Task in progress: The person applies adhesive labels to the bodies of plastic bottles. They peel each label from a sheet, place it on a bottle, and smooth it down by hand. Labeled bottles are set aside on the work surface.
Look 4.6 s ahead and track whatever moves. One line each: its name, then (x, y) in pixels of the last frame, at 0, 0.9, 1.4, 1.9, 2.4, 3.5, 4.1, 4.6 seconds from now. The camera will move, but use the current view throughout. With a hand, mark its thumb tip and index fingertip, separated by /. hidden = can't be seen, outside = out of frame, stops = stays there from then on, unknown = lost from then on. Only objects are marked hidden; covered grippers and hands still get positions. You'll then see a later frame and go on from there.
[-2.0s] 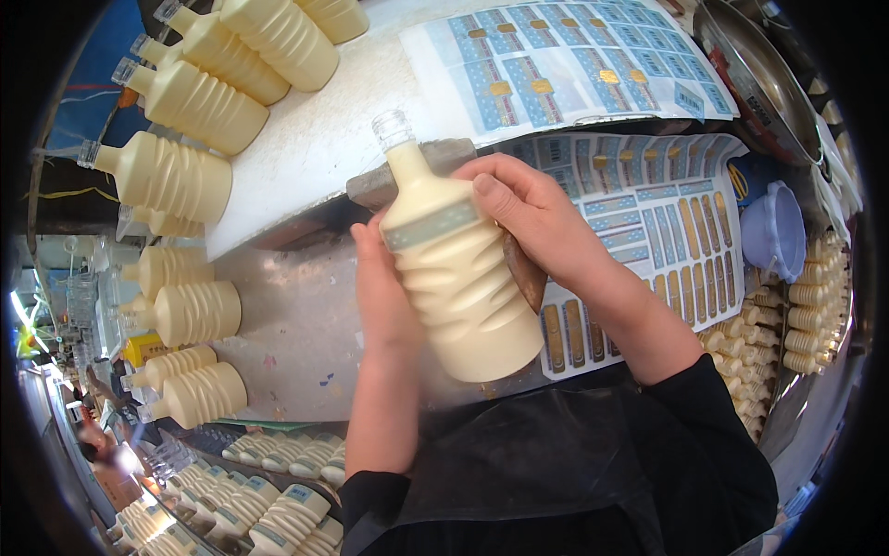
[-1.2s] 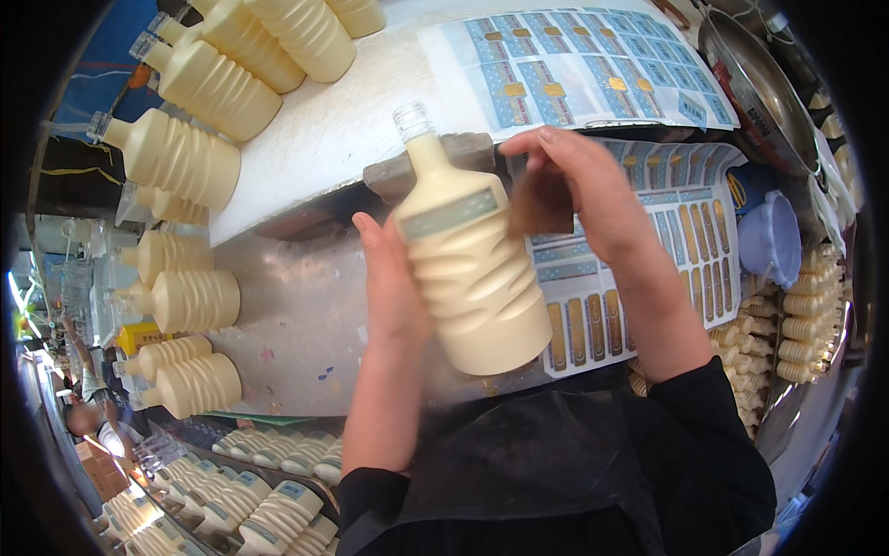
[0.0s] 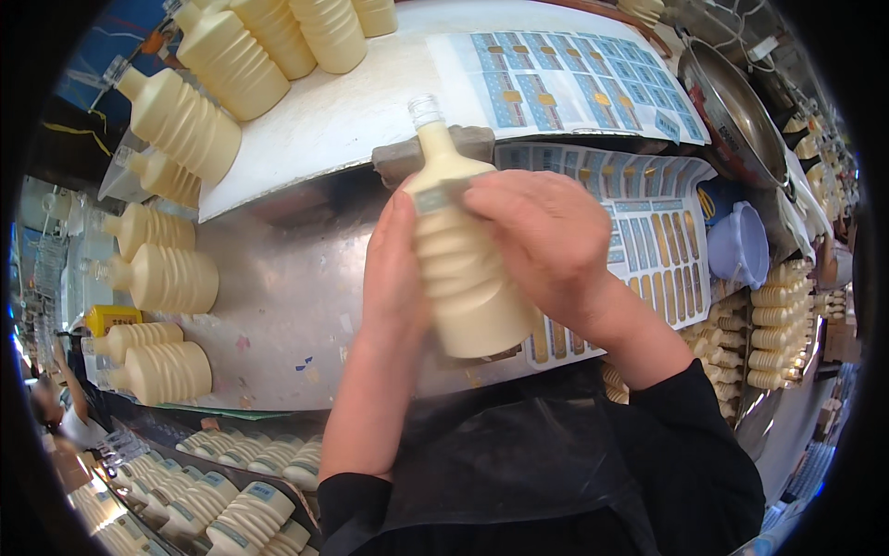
cream ribbed bottle: (463, 246) (461, 251) (464, 248) (461, 247) (465, 243) (461, 250) (460, 243) (456, 203)
brown flat scraper: (465, 195) (403, 139) (490, 128) (499, 126) (450, 129) (482, 139) (515, 154) hidden
left hand: (398, 192)/(431, 176) (388, 193)/(422, 176) (406, 193)/(433, 186) (392, 199)/(431, 193) (492, 232)/(442, 186) (398, 201)/(421, 186) (476, 265)/(395, 199) (469, 268)/(425, 226)
right hand: (483, 231)/(472, 215) (438, 144)/(430, 94) (502, 131)/(505, 93) (506, 138)/(517, 100) (462, 139)/(465, 95) (497, 146)/(501, 107) (515, 171)/(524, 137) (407, 265)/(401, 260)

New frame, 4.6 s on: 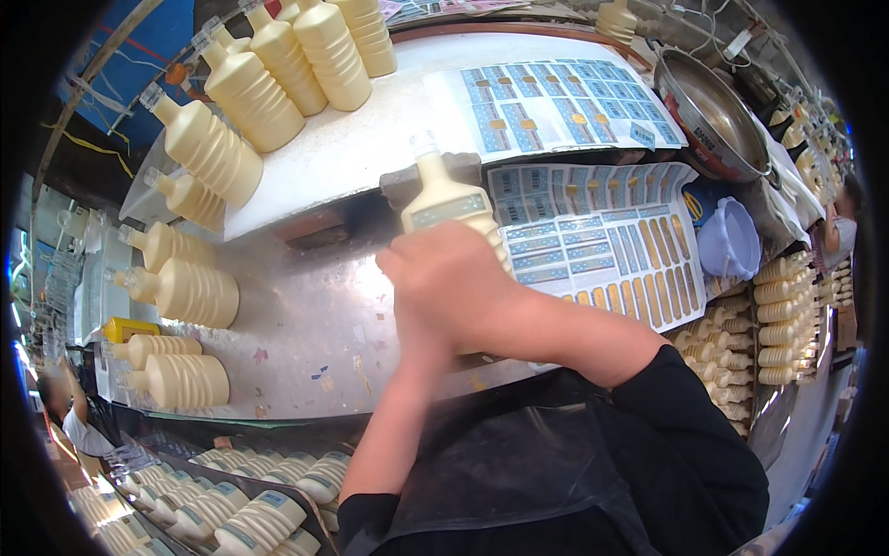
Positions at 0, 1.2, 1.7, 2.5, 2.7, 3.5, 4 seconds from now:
cream ribbed bottle: (453, 222) (453, 255) (450, 249) (450, 256) (453, 250) (457, 251) (446, 254)
brown flat scraper: hidden (604, 330) (590, 305) hidden hidden (616, 233) hidden
left hand: (467, 279)/(427, 244) (480, 311)/(402, 262) (469, 319)/(399, 273) (474, 333)/(407, 281) (476, 333)/(407, 281) (476, 333)/(418, 288) (464, 336)/(406, 296)
right hand: (410, 272)/(405, 267) (584, 275)/(585, 289) (569, 259)/(566, 242) (581, 165)/(577, 142) (576, 159)/(572, 142) (571, 182)/(563, 184) (560, 160)/(561, 141)

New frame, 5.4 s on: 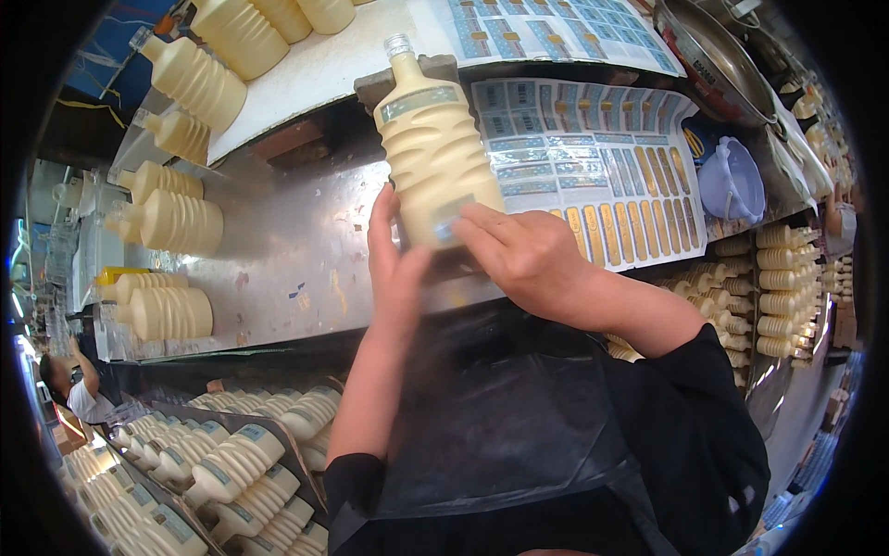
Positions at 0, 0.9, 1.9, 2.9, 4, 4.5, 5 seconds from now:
brown flat scraper: hidden (517, 273) (523, 271) (522, 273) (482, 190) (473, 217) (498, 182)
left hand: (430, 238)/(390, 187) (439, 219)/(394, 187) (432, 220)/(394, 187) (444, 223)/(395, 186) (464, 233)/(395, 187) (411, 218)/(387, 185) (429, 206)/(392, 187)
right hand: (485, 251)/(465, 220) (464, 217)/(493, 174) (472, 212)/(489, 179) (469, 215)/(490, 176) (481, 192)/(475, 165) (476, 232)/(475, 214) (505, 194)/(509, 160)

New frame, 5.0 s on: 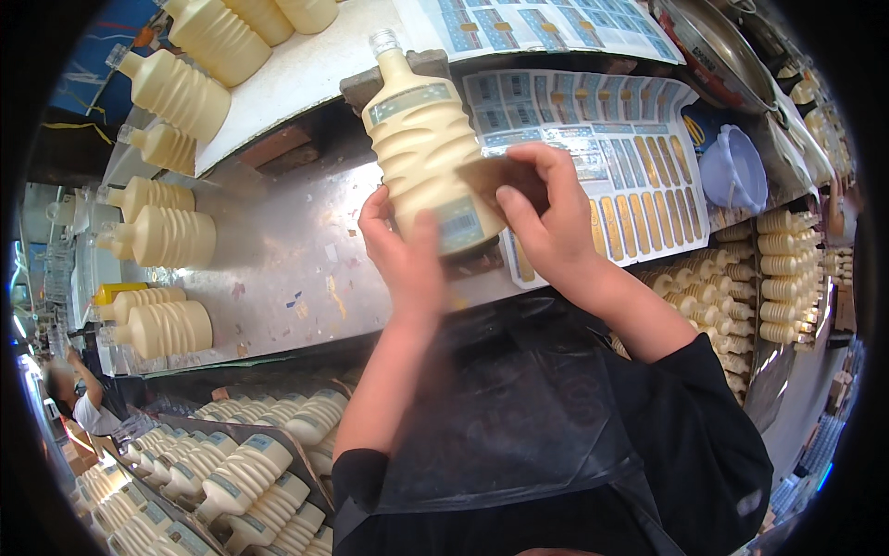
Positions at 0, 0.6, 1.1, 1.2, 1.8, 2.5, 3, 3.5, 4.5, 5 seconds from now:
brown flat scraper: (497, 181) (488, 193) (479, 205) (463, 228) (481, 206) (480, 210) (480, 213) (556, 262) (597, 304) (570, 295)
gold strip label: hidden (560, 243) (560, 243) (560, 243) (560, 243) (560, 243) hidden hidden (561, 236) (519, 222)
left hand: (425, 208)/(386, 189) (392, 205)/(396, 189) (373, 217)/(393, 188) (383, 221)/(392, 190) (426, 205)/(390, 189) (371, 214)/(390, 194) (451, 248)/(394, 202) (457, 239)/(394, 199) (500, 266)/(494, 239) (511, 228)/(505, 216)
right hand: (505, 193)/(508, 158) (463, 285)/(454, 273) (479, 214)/(490, 187) (473, 222)/(482, 194) (507, 223)/(495, 204) (435, 298)/(435, 290) (495, 208)/(497, 179) (527, 178)/(507, 181) (571, 257)/(569, 257) (547, 218)/(527, 197)

